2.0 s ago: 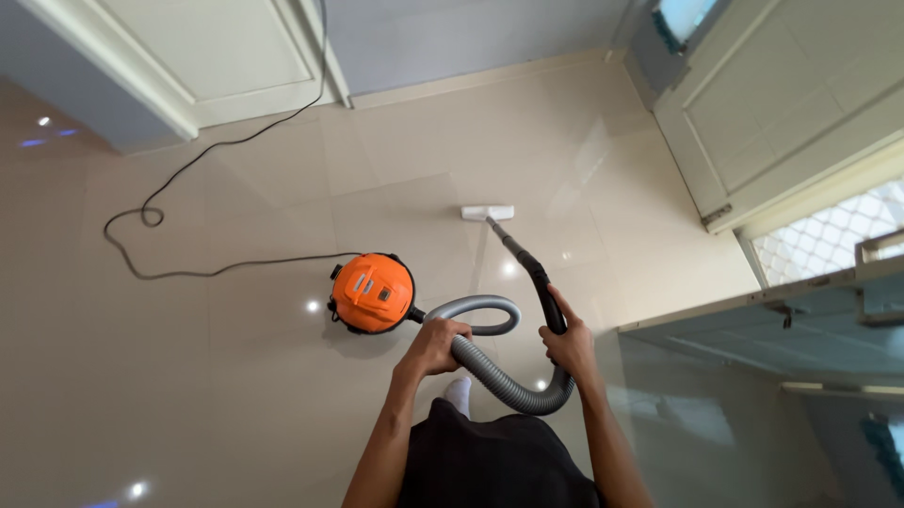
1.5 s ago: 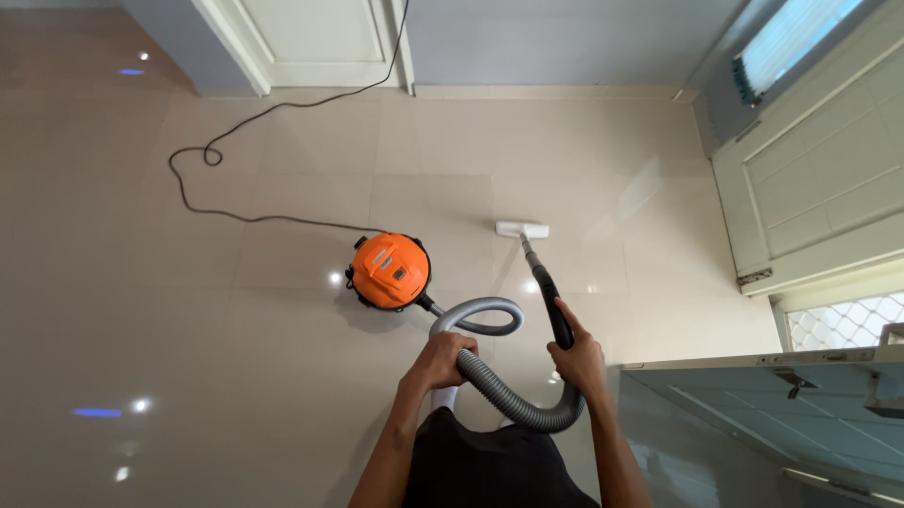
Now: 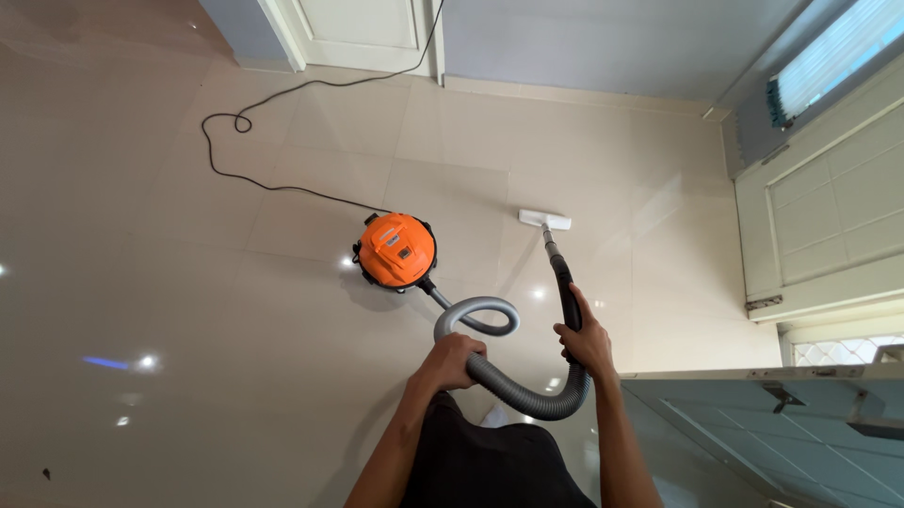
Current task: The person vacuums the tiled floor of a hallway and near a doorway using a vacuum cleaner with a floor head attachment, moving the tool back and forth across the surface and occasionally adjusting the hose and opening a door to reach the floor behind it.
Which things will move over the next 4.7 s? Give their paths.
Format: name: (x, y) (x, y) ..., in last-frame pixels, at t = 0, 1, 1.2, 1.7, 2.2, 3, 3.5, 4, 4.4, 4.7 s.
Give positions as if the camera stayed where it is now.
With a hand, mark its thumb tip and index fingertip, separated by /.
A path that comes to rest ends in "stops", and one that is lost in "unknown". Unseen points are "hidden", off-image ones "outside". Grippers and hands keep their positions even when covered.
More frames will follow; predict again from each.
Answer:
black vacuum wand with white floor head: (558, 264) (544, 284) (531, 292) (527, 281) (528, 289) (535, 295) stops
grey ribbed vacuum hose: (476, 367) (438, 359) (419, 359) (415, 364) (422, 360) (429, 356) stops
left hand: (476, 376)/(478, 364) (432, 366)/(437, 357) (411, 370)/(419, 358) (405, 372)/(412, 361) (417, 369)/(421, 360) (423, 370)/(428, 358) stops
right hand: (559, 331)/(574, 286) (532, 338)/(561, 305) (524, 357)/(548, 313) (516, 344)/(539, 299) (523, 356)/(545, 308) (531, 360)/(555, 312) (531, 355)/(555, 309) (530, 352)/(554, 305) unknown

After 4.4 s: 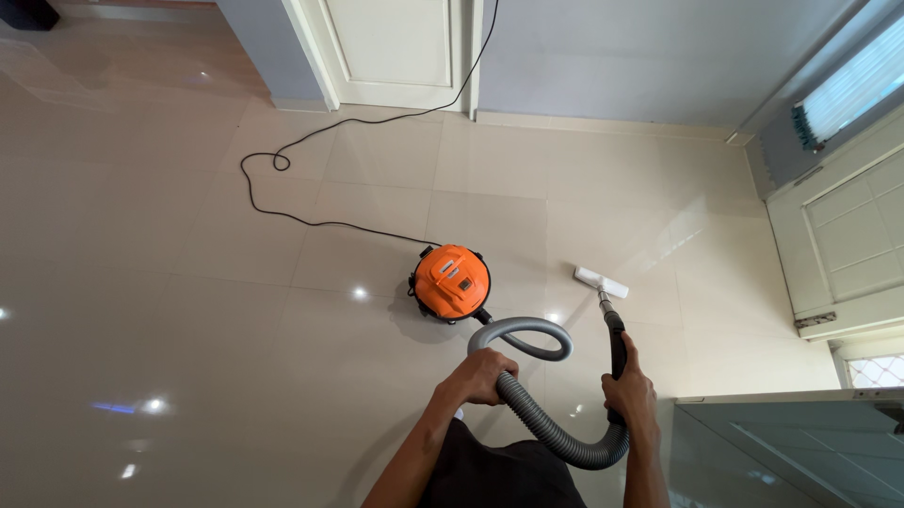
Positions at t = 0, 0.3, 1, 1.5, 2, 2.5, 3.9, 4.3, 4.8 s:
black vacuum wand with white floor head: (612, 317) (612, 317) (616, 313) (623, 319) (628, 325) (622, 327) (654, 379) (652, 378) (628, 358)
grey ribbed vacuum hose: (506, 382) (506, 382) (508, 382) (506, 375) (513, 374) (513, 378) (549, 413) (539, 432) (516, 430)
left hand: (502, 399)/(507, 386) (503, 398)/(508, 386) (504, 394)/(509, 383) (505, 386)/(509, 376) (510, 384)/(515, 374) (507, 386)/(513, 376) (538, 423)/(551, 413) (534, 442)/(544, 431) (515, 444)/(521, 431)

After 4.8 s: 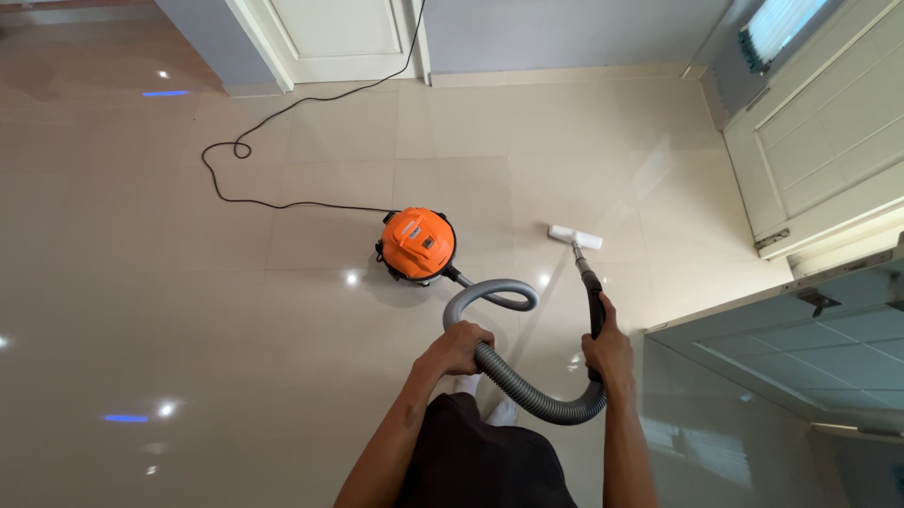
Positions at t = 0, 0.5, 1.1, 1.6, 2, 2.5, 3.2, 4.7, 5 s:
black vacuum wand with white floor head: (588, 278) (585, 285) (544, 333) (521, 367) (513, 403) (557, 411) (618, 463) outside outside
grey ribbed vacuum hose: (483, 354) (485, 351) (431, 356) (417, 357) (414, 375) (428, 374) (475, 392) (665, 487) outside
left hand: (482, 367)/(487, 354) (475, 360)/(484, 352) (423, 363)/(435, 355) (411, 364)/(423, 360) (407, 379)/(420, 380) (421, 375)/(432, 374) (465, 391)/(480, 393) (661, 484)/(678, 495) outside
right hand: (591, 340)/(609, 294) (584, 350)/(605, 303) (521, 404)/(558, 361) (481, 430)/(528, 396) (455, 472)/(510, 453) (496, 458)/(550, 446) (550, 489)/(609, 492) outside outside

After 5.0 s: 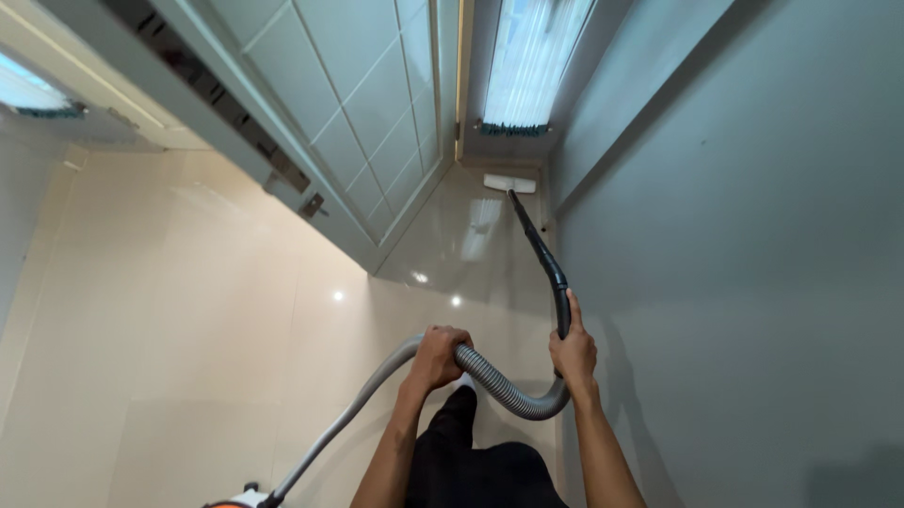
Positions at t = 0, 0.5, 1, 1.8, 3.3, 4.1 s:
black vacuum wand with white floor head: (541, 251) (549, 205) (552, 227) (497, 320) (351, 447) (307, 479)
grey ribbed vacuum hose: (463, 354) (481, 311) (481, 343) (421, 486) outside outside
left hand: (462, 360)/(468, 352) (483, 316)/(487, 307) (482, 349)/(486, 338) (428, 490)/(425, 475) outside outside
right hand: (556, 332)/(576, 289) (574, 290)/(586, 240) (577, 309)/(589, 259) (520, 392)/(524, 331) (410, 506)/(380, 436) (387, 507)/(337, 464)

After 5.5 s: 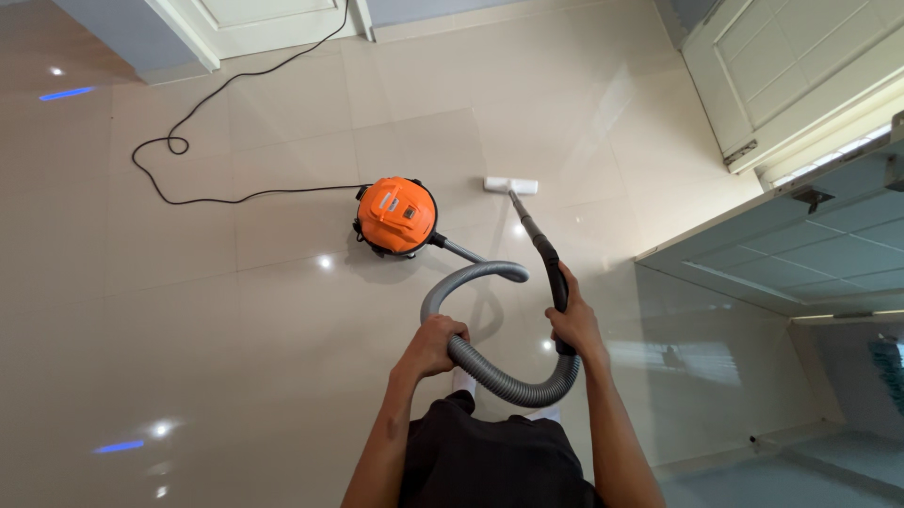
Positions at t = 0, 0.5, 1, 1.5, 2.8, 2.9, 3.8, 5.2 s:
black vacuum wand with white floor head: (542, 246) (545, 250) (553, 246) (563, 252) (568, 274) (570, 268) (658, 439) outside
grey ribbed vacuum hose: (459, 349) (465, 348) (462, 344) (469, 340) (482, 338) (484, 339) (537, 407) (675, 418)
left hand: (459, 357)/(462, 346) (463, 357)/(469, 346) (464, 354)/(467, 343) (469, 350)/(473, 338) (482, 345)/(487, 335) (484, 349)/(488, 337) (527, 410)/(539, 409) (671, 415)/(685, 424)
right hand: (551, 313)/(566, 261) (554, 320)/(568, 268) (560, 312)/(579, 264) (567, 321)/(589, 273) (568, 347)/(587, 297) (572, 340)/(590, 289) outside/(672, 503) outside

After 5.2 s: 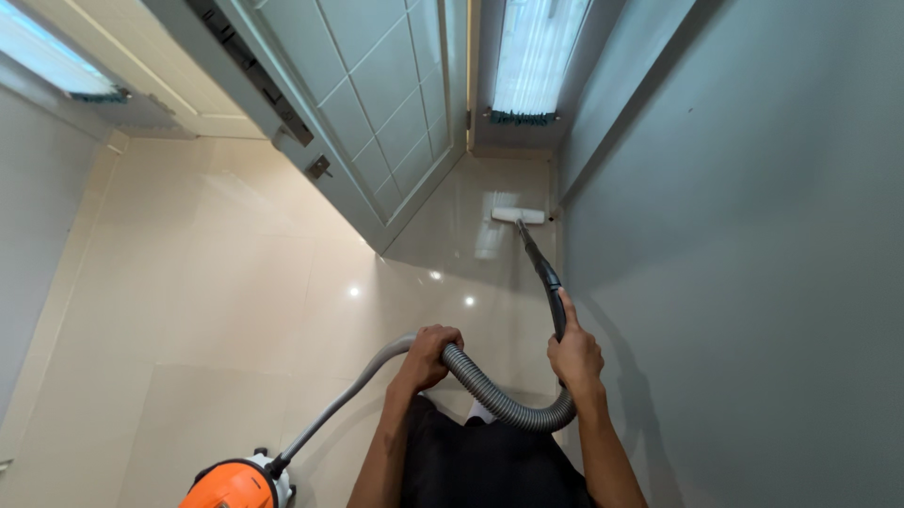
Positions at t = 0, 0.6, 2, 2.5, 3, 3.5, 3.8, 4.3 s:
black vacuum wand with white floor head: (542, 267) (540, 209) (481, 352) (495, 357) (484, 374) (476, 389) (480, 386) (476, 401)
grey ribbed vacuum hose: (452, 356) (447, 301) (371, 436) (362, 454) (363, 456) (371, 436) (361, 429) (357, 435)
left hand: (449, 357)/(455, 352) (440, 303)/(451, 295) (374, 439)/(381, 432) (356, 453)/(365, 451) (360, 471)/(365, 456) (364, 443)/(372, 436) (353, 433)/(364, 426) (355, 439)/(364, 432)
right hand: (557, 343)/(569, 290) (547, 279)/(563, 232) (468, 455)/(499, 405) (476, 439)/(510, 401) (461, 463)/(496, 423) (456, 483)/(492, 435) (454, 463)/(494, 422) (448, 480)/(492, 439)

